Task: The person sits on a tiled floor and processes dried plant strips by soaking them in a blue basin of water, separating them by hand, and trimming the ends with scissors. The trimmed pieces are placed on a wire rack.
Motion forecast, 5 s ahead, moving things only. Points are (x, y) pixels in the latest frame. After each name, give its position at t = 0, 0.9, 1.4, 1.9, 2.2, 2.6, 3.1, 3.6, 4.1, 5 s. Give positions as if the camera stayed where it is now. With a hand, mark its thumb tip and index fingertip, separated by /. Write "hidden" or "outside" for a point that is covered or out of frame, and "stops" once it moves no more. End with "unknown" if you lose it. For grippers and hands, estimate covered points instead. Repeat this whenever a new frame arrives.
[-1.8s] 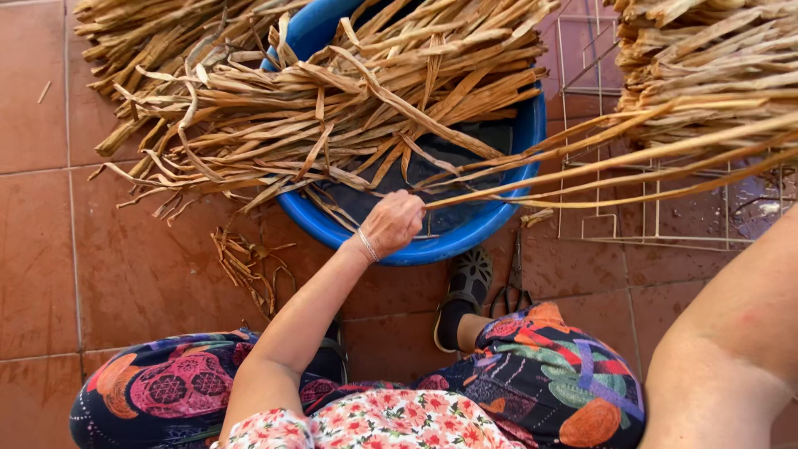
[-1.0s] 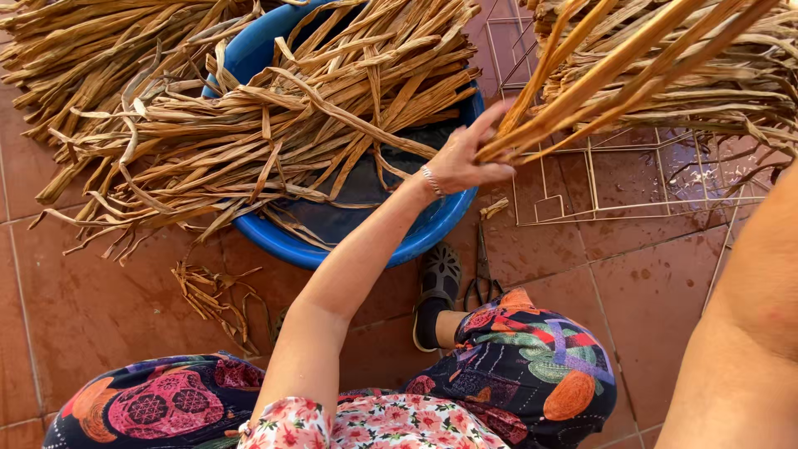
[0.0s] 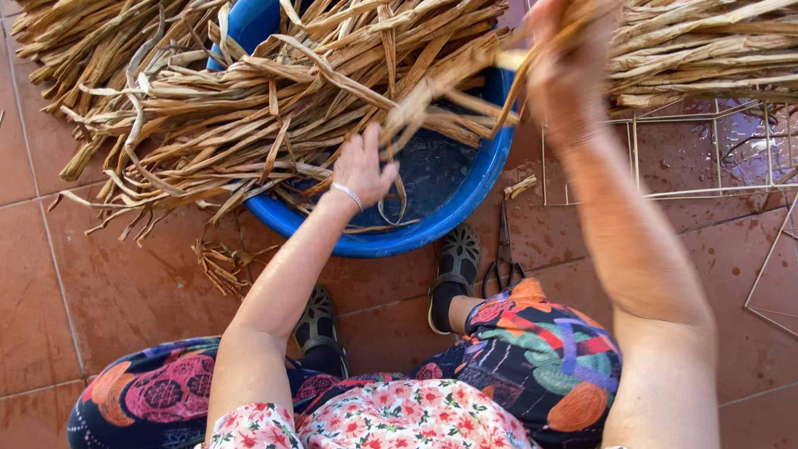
bunch of dried plant strips: (468, 69) (403, 167) (383, 121) (371, 146) outside (760, 49) (700, 51) (711, 58) stops
handful of dried plant strips: (349, 85) (349, 85) (349, 85) (349, 85) (349, 85) (349, 85) (386, 120) (374, 122) (374, 168) (386, 123)
left hand: (392, 163)/(375, 133) (366, 189)/(367, 188) (329, 169)/(324, 163) (231, 50)/(218, 33) outside (468, 101)/(488, 80) (390, 146)/(396, 135) (440, 158)/(452, 123) (436, 156)/(433, 155) (416, 139)/(421, 127)

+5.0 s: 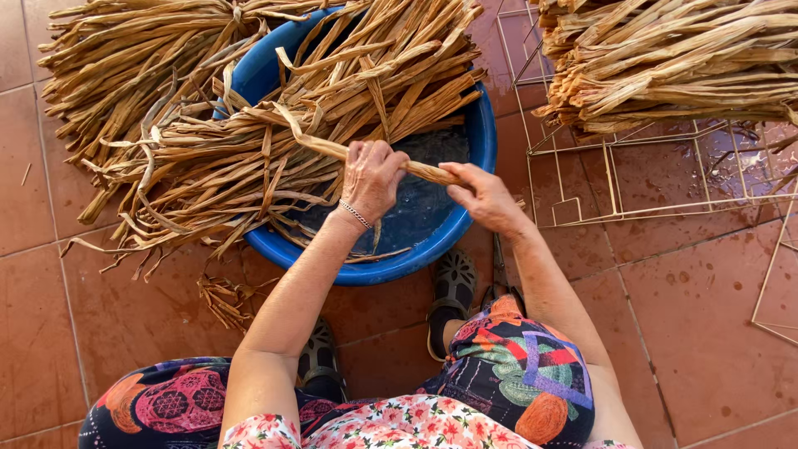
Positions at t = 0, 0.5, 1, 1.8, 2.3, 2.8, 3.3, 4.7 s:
handful of dried plant strips: (374, 158) (375, 169) (382, 160) (378, 195) (382, 202) (392, 178) (389, 175) (388, 223)
left hand: (404, 172)/(407, 160) (389, 170)/(392, 168) (397, 164)/(395, 154) (423, 196)/(421, 190) (429, 189)/(427, 183) (381, 186)/(377, 176) (393, 180)/(389, 179) (431, 200)/(424, 185)
right hand: (452, 189)/(447, 166) (444, 182)/(442, 181) (431, 189)/(425, 183) (440, 182)/(439, 178) (433, 185)/(435, 189) (487, 168)/(485, 158) (443, 184)/(442, 176) (436, 135)/(423, 143)

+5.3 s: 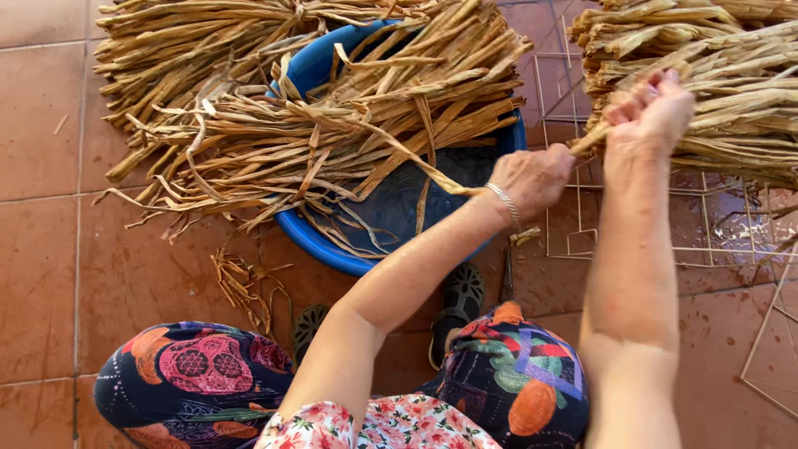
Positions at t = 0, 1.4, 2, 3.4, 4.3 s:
handful of dried plant strips: (480, 190) (524, 167) (484, 215) (497, 154) (543, 139)
left hand: (567, 158)/(555, 161) (392, 221)/(385, 221) (429, 113)/(420, 118) (482, 165)/(481, 180) (423, 207)/(419, 217)
right hand: (671, 77)/(650, 81) (790, 25)/(753, 45) (510, 128)/(502, 133) (547, 88)/(530, 97) (767, 12)/(745, 45)

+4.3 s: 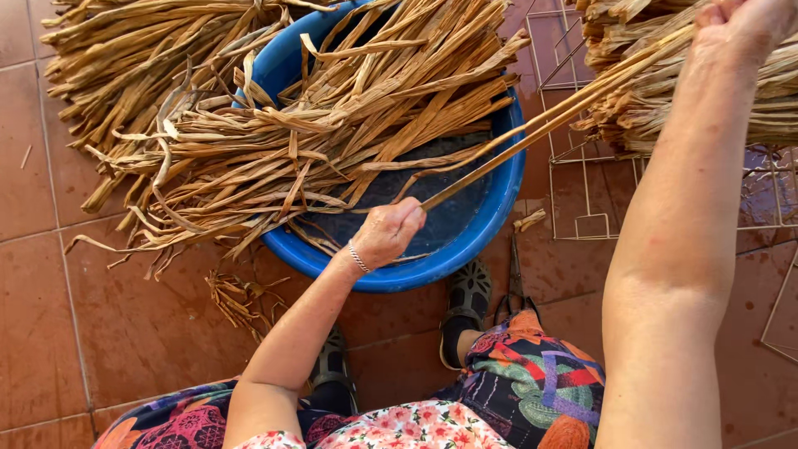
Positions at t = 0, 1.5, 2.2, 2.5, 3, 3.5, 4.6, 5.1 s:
handful of dried plant strips: (542, 125) (475, 162) (478, 183) (480, 178) (512, 121) (563, 116) (558, 128) (468, 193)
left hand: (418, 214)/(415, 224) (442, 169)/(439, 170) (475, 150)/(475, 156) (481, 145)/(480, 163) (506, 136)/(493, 148) (485, 190)/(471, 197) (380, 234)/(379, 236) (395, 158)/(390, 150)
right hand: outside (489, 146)/(489, 131) (487, 130)/(471, 128) (502, 110)/(488, 117) (553, 38)/(544, 46) outside unknown

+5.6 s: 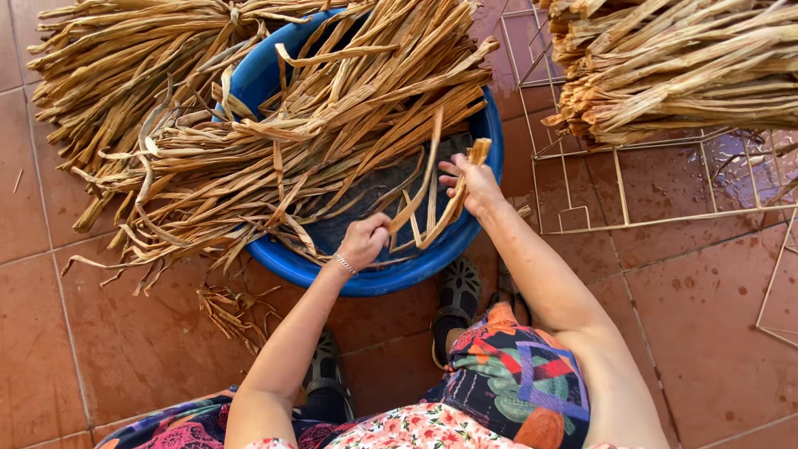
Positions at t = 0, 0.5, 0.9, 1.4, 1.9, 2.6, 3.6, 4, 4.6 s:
handful of dried plant strips: (451, 210) (431, 204) (426, 199) (457, 154) (480, 126) (510, 116) (428, 209) (431, 219) (434, 207)
left hand: (383, 227)/(388, 224) (412, 189)/(408, 171) (431, 154)/(430, 157) (445, 168)/(438, 175) (442, 170)/(436, 177) (408, 221)/(399, 228) (392, 173)/(385, 152) (381, 181)/(376, 178) (371, 130)/(369, 125)
right hand: (458, 147)/(448, 152) (438, 146)/(430, 141) (440, 139)/(421, 138) (487, 69)/(474, 79) outside/(536, 7) outside (436, 138)/(428, 144) (419, 192)/(422, 181) (437, 133)/(430, 137)

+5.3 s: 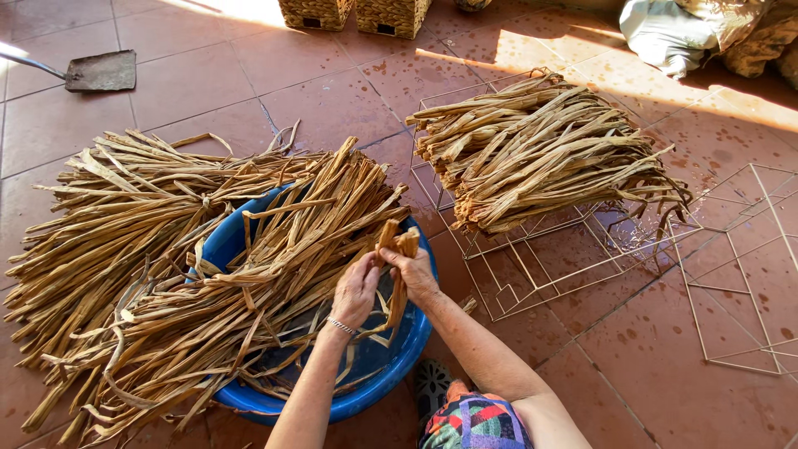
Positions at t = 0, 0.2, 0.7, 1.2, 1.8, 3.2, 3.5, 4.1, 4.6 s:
handful of dried plant strips: (397, 297) (392, 296) (395, 286) (406, 242) (423, 241) (369, 361) (383, 319) (387, 311) (393, 314)
left hand: (372, 270)/(369, 256) (379, 258)/(378, 254) (390, 262)/(383, 268) (390, 270)/(385, 277) (354, 328)/(350, 338) (356, 296)/(355, 285) (329, 262)/(326, 260) (369, 278)/(370, 278) (385, 281)/(384, 286)
right hand: (386, 245)/(383, 243) (385, 244)/(377, 240) (393, 221)/(386, 228) (413, 164)/(410, 171) (483, 128)/(478, 131) (357, 324)/(362, 322) (386, 264)/(383, 264) (377, 263)/(377, 259) (383, 257)/(382, 256)

